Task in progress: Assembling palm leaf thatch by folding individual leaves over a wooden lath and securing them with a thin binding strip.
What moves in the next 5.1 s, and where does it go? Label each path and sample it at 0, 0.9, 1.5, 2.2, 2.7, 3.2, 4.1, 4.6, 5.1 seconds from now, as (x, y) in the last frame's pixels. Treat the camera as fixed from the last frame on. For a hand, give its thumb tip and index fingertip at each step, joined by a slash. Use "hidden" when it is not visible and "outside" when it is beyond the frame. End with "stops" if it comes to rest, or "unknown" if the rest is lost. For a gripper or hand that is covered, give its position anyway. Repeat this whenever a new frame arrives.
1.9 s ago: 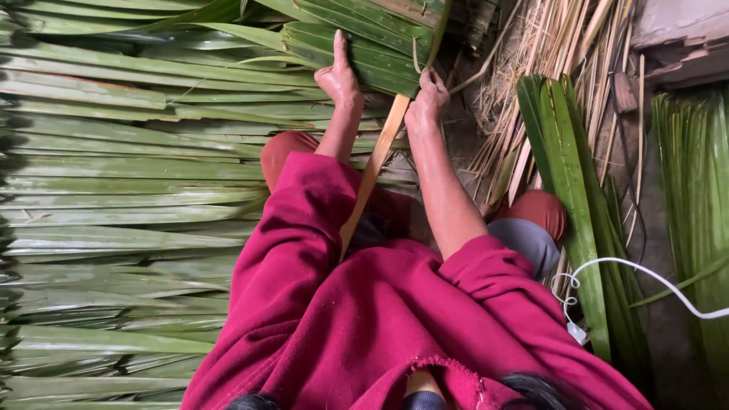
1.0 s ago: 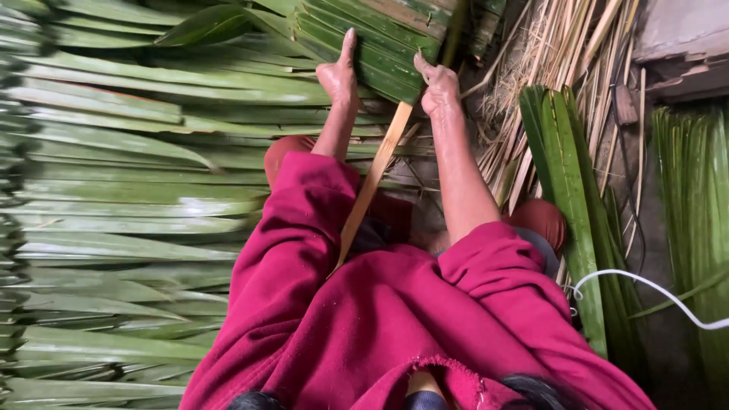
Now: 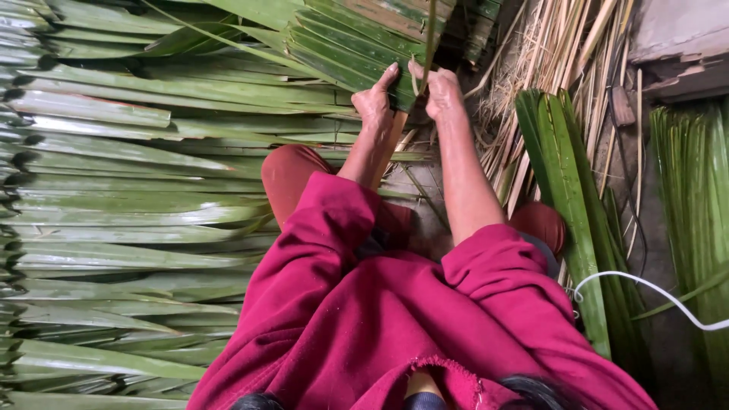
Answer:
palm thatch panel on wooden lath: (364, 40) (359, 22) (357, 20) (362, 32) (360, 35) (360, 35) (362, 35) (351, 18) (362, 13)
thin binding strip: (431, 34) (415, 63) (413, 81) (513, 22) (421, 257) (409, 275) (368, 261) (284, 68) (249, 98)
left hand: (397, 65)/(394, 73) (389, 57)/(384, 77) (389, 55)/(382, 73) (393, 62)/(384, 83) (390, 64)/(386, 82) (390, 64)/(385, 82) (392, 65)/(382, 83) (380, 41)/(378, 40) (393, 37)/(382, 50)
right hand: (413, 67)/(416, 64) outside outside (425, 50)/(424, 54) (412, 55)/(416, 59) (404, 60)/(410, 64) (413, 64)/(417, 63) (428, 49)/(416, 41) (438, 107)/(432, 91)

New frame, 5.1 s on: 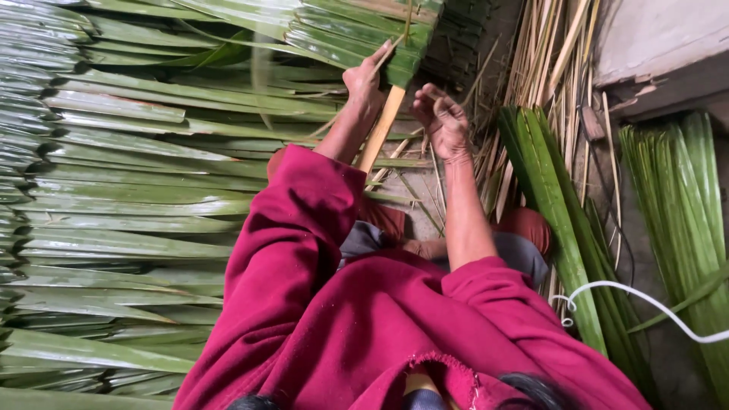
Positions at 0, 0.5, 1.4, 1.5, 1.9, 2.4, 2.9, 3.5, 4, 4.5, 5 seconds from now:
palm thatch panel on wooden lath: (367, 20) (368, 21) (368, 25) (367, 26) (367, 25) (366, 28) (364, 36) (358, 44) (357, 50) (358, 46) (359, 40)
thin binding strip: (264, 91) (314, 74) (376, 101) (347, 106) (357, 122) (361, 139) (377, 199) (438, 123) (434, 79) (425, 53) (420, 49)
left hand: (393, 40)/(383, 54) (393, 41)/(389, 53) (392, 51)/(384, 59) (392, 51)/(387, 61) (390, 51)/(380, 59) (388, 55)/(381, 71) (389, 71)/(381, 80) (382, 76)/(369, 95) (381, 75)/(378, 84) stops
right hand: (433, 100)/(428, 87) (405, 75)/(400, 70) (406, 74)/(403, 74) (405, 76)/(404, 71) (401, 72)/(401, 67) (412, 83)/(426, 67) (392, 84)/(397, 82) (392, 111)/(390, 110) (382, 123)/(383, 122) (463, 108)/(437, 107) (441, 31)/(437, 27)

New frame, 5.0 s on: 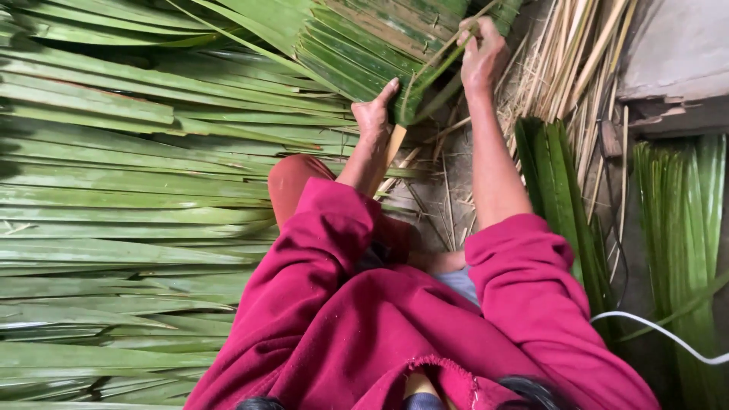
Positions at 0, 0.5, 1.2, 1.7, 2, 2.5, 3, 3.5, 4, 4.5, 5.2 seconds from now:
palm thatch panel on wooden lath: (376, 43) (371, 44) (362, 44) (363, 46) (365, 46) (377, 42) (401, 12) (405, 20) (399, 21) (410, 17) (404, 16)
thin binding strip: (444, 63) (449, 62) (423, 52) (413, 51) (413, 51) (413, 51) (413, 51) (413, 51) (413, 51) (413, 51) (416, 45)
left hand: (397, 79)/(392, 87) (395, 78)/(392, 88) (389, 79)/(382, 90) (393, 81)/(387, 82) (394, 81)/(385, 91) (392, 92)/(392, 84) (423, 54)/(412, 57) (425, 52)/(416, 64) (415, 89)/(399, 101) (404, 79)/(430, 40) (415, 75)/(430, 43)
right hand: (468, 40)/(464, 37) (426, 25)/(428, 23) (431, 55)/(436, 26) (529, 111)/(539, 98) (592, 104)/(605, 79) (505, 119)/(510, 93) (461, 108)/(458, 94) (434, 65)/(431, 76) (430, 62)/(421, 71) (429, 69)/(424, 81) (434, 72)/(432, 74)

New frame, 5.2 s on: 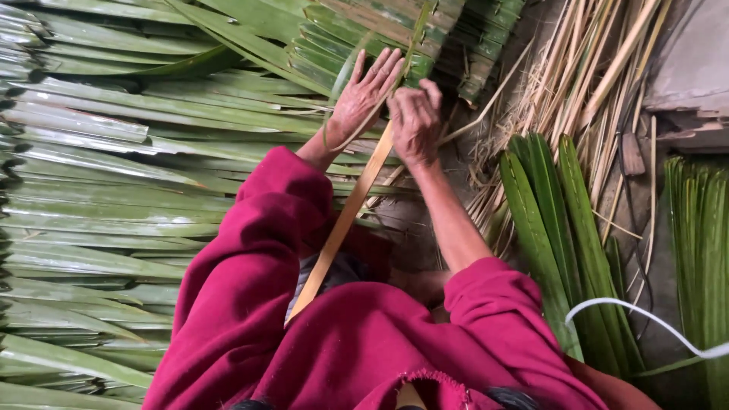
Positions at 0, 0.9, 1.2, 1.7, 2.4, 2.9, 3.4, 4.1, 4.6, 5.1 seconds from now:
thin binding strip: (347, 80) (383, 66) (391, 108) (397, 96) (400, 78) (380, 79) (337, 64) (315, 80) (313, 84) (300, 85)
right hand: (392, 97)/(393, 98) (379, 113)/(384, 106) (374, 131)/(370, 135) (386, 124)/(371, 122) (389, 101)/(385, 98) (388, 100)/(385, 97) (363, 138)/(358, 137) (346, 161)/(346, 162) (359, 175)/(337, 171) (346, 188)/(329, 186)

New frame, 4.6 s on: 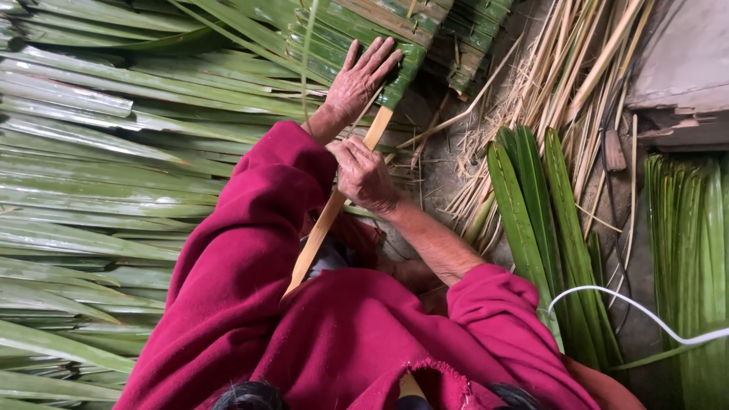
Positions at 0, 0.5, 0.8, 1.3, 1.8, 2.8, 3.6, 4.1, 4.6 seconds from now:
palm thatch panel on wooden lath: (367, 20) (365, 22) (365, 22) (367, 18) (369, 22) (381, 22) outside outside outside
thin binding strip: (305, 63) (292, 63) (299, 67) (294, 63) (414, 49) stops
green palm leaf: (516, 219) (516, 219) (516, 219) (516, 219) (516, 219) (534, 228) (482, 115) (483, 76) (472, 126)
left hand: (376, 83)/(400, 52) (373, 85)/(397, 53) (370, 79)/(398, 51) (377, 77)/(399, 51) (354, 105)/(369, 54) (209, 179)/(202, 174) (179, 186)/(189, 204) (243, 201)/(232, 188) (249, 202)/(229, 187)
right hand: (350, 153)/(327, 148) (336, 165)/(319, 163) (336, 169)/(319, 167) (340, 168)/(319, 168) (476, 100)/(478, 74) (515, 170)/(525, 160) (415, 21)/(441, 17) outside/(460, 2) (431, 15)/(445, 26)

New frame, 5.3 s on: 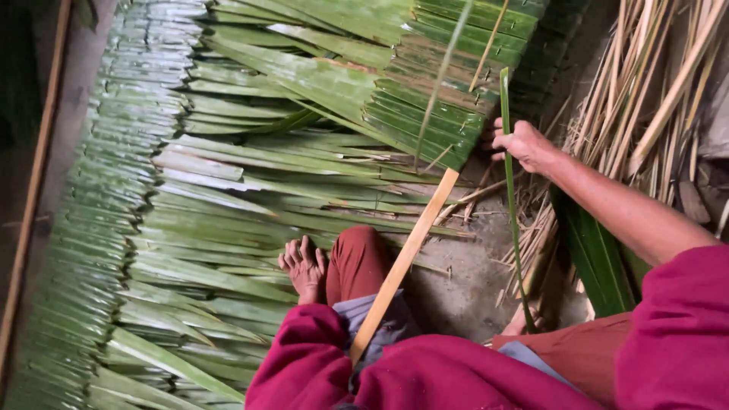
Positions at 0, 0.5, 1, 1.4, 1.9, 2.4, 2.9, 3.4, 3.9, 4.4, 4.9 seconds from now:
palm thatch panel on wooden lath: (444, 74) (434, 97) (448, 96) (444, 101) stops
green palm leaf: (513, 211) (567, 212) (582, 238) (604, 256) (516, 262) (495, 234) (502, 236) (469, 237) (471, 244) (479, 228) (473, 197)
green palm leaf: hidden hidden hidden (609, 301) (579, 210) (590, 225) (580, 224) (514, 206) (502, 219) (508, 210) (488, 180)
left hand: (319, 247)/(306, 235) (413, 221)/(411, 218) (465, 208)/(441, 200) (539, 215)/(547, 214) (477, 208)/(480, 205) (447, 170)/(446, 182) (444, 167)/(441, 180) (416, 168)/(417, 179) (436, 168)/(440, 174) (436, 157)/(436, 157) (414, 148)/(400, 161)
right hand: (491, 143)/(496, 121) (553, 166)/(544, 157) (549, 197)/(553, 169) (565, 228)/(570, 216) (561, 247)/(592, 227) (585, 242)/(613, 234) (557, 209)/(559, 184) (476, 181)/(476, 155) (441, 161)/(448, 142) (436, 149)/(444, 133) (482, 174)/(486, 154)

